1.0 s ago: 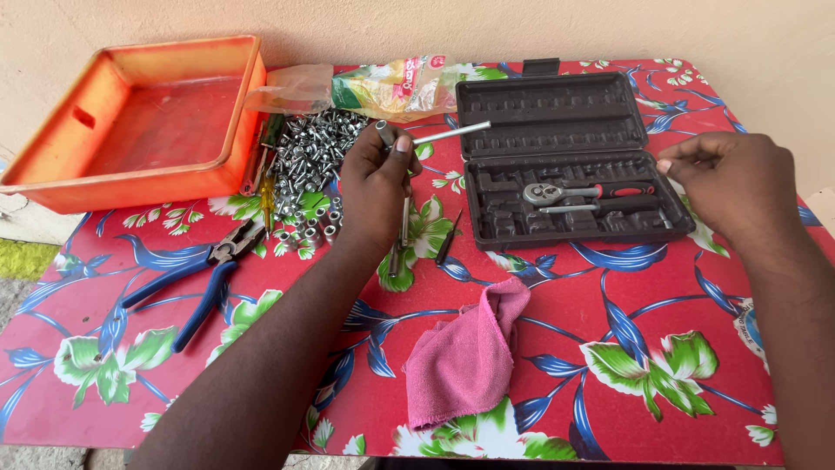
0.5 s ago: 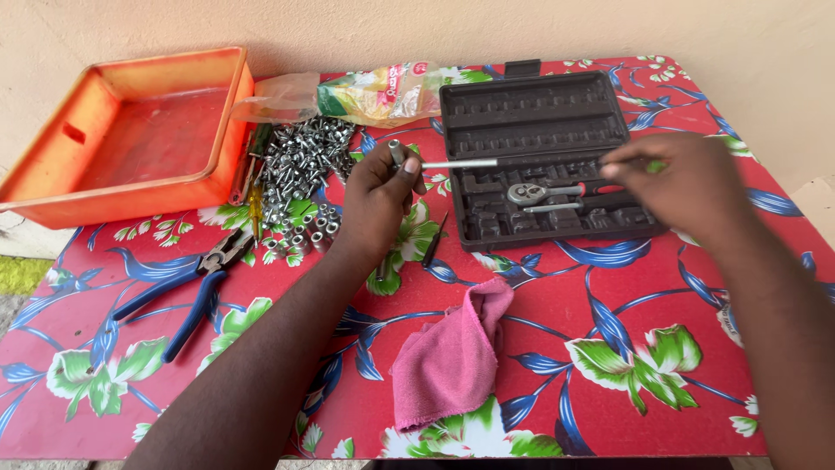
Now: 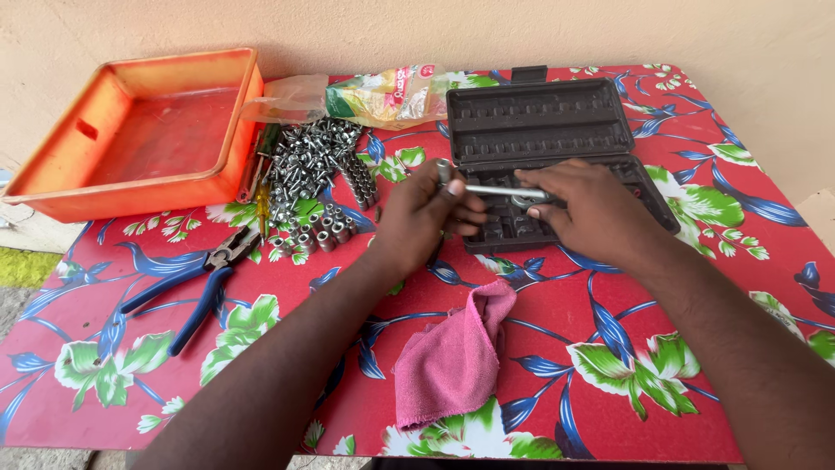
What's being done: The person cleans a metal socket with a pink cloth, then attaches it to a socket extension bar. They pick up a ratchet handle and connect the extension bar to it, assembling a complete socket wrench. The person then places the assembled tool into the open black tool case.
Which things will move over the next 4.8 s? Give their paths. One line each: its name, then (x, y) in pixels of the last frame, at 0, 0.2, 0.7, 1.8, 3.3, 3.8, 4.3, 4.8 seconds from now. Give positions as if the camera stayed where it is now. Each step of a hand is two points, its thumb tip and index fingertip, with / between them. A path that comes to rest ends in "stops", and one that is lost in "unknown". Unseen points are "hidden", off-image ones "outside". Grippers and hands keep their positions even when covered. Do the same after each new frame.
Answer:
metal sliding T-bar with socket: (489, 189) (493, 195) (488, 187) (503, 193) (489, 195) (504, 215) (516, 229) (518, 225)
ratchet with red and black handle: (555, 195) (573, 196) (678, 113) (614, 152) (612, 165) (605, 178) (601, 192) (603, 199)
left hand: (459, 181)/(465, 188) (464, 185)/(472, 191) (458, 180)/(467, 185) (467, 183)/(484, 195) (445, 195)/(457, 174) (455, 210)/(471, 187) (489, 216)/(485, 201) (489, 207)/(480, 198)
right hand: (535, 214)/(519, 176) (532, 211)/(512, 188) (751, 86)/(758, 77) (663, 125)/(649, 111) (679, 106)/(671, 113) (656, 119)/(646, 125) (638, 134)/(634, 138) (644, 139)/(639, 147)

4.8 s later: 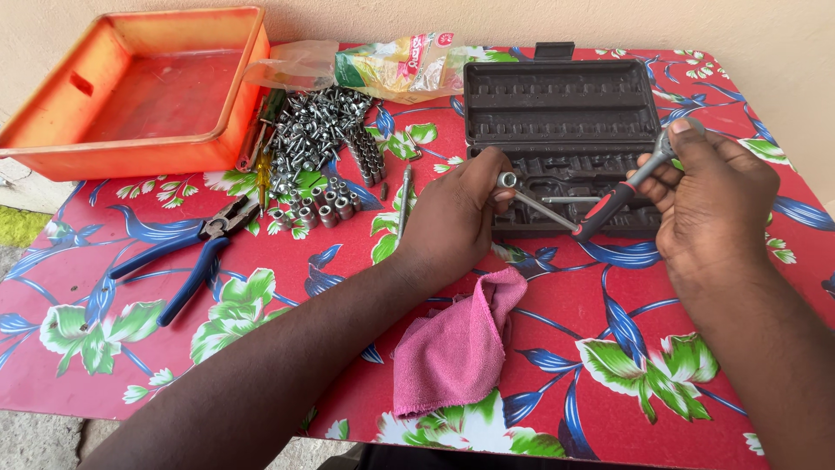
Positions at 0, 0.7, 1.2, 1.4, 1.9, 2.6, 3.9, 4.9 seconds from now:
metal sliding T-bar with socket: (539, 206) (538, 206) (512, 163) (492, 147) (472, 136) (423, 98) (360, 75) (416, 96)
ratchet with red and black handle: (630, 184) (640, 176) (766, 156) (706, 118) (585, 182) (577, 184) (565, 181) (565, 181)
long metal socket extension bar: (403, 208) (403, 208) (403, 208) (403, 208) (403, 208) (403, 208) (347, 211) (495, 75)
left hand: (509, 186)/(500, 176) (505, 188)/(492, 176) (478, 152)/(472, 161) (460, 142)/(454, 158) (445, 135)/(441, 151) (395, 95)/(400, 110) (329, 75)/(341, 90) (384, 90)/(389, 109)
right hand: (680, 122)/(672, 132) (690, 107)/(679, 119) (798, 71)/(789, 88) (691, 140)/(700, 99) (581, 181)/(564, 170) (589, 187)/(557, 180) (391, 239)/(373, 236) (518, 82)/(506, 60)

